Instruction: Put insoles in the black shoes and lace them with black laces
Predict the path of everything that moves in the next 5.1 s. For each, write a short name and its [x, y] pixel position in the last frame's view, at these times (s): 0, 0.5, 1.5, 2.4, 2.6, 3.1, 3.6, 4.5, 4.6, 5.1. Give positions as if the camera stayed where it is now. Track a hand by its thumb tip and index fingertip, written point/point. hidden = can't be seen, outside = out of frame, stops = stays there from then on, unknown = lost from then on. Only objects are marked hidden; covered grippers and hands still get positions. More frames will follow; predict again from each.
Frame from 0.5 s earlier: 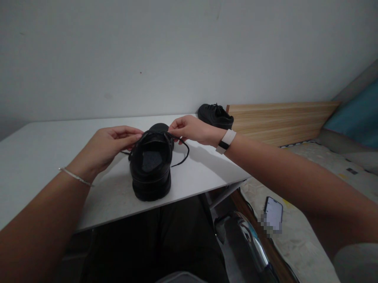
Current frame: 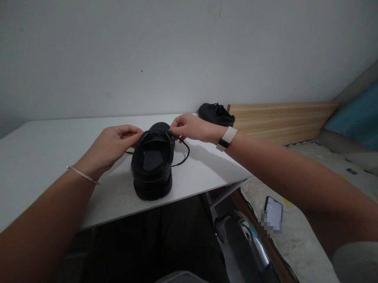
left hand: [147, 135]/[145, 136] [145, 133]/[142, 132] [142, 130]/[140, 130] [146, 134]/[144, 137] [130, 122]/[128, 126] [144, 136]/[142, 142] unknown
right hand: [173, 132]/[174, 137] [172, 134]/[173, 134] [172, 123]/[173, 123] [174, 119]/[175, 126] [175, 117]/[178, 121] [177, 139]/[186, 140] [186, 117]/[189, 120] [177, 103]/[182, 113] [173, 103]/[179, 127] [167, 130]/[168, 133]

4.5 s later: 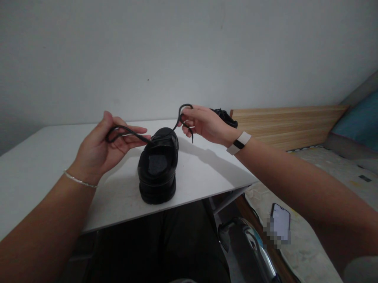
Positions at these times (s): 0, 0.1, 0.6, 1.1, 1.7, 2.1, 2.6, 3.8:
black shoelace: [164, 137] [161, 139] [161, 138] [155, 87] hidden outside hidden outside
black leather shoe: [158, 167] [158, 167] [158, 167] [158, 167] [158, 167] [158, 167] [158, 167] [154, 174]
left hand: [115, 109]/[124, 135] [101, 103]/[123, 137] [155, 137]/[155, 138] [143, 93]/[143, 95] unknown
right hand: [182, 109]/[186, 118] [178, 109]/[183, 132] [171, 135]/[173, 137] [167, 87]/[170, 89] unknown

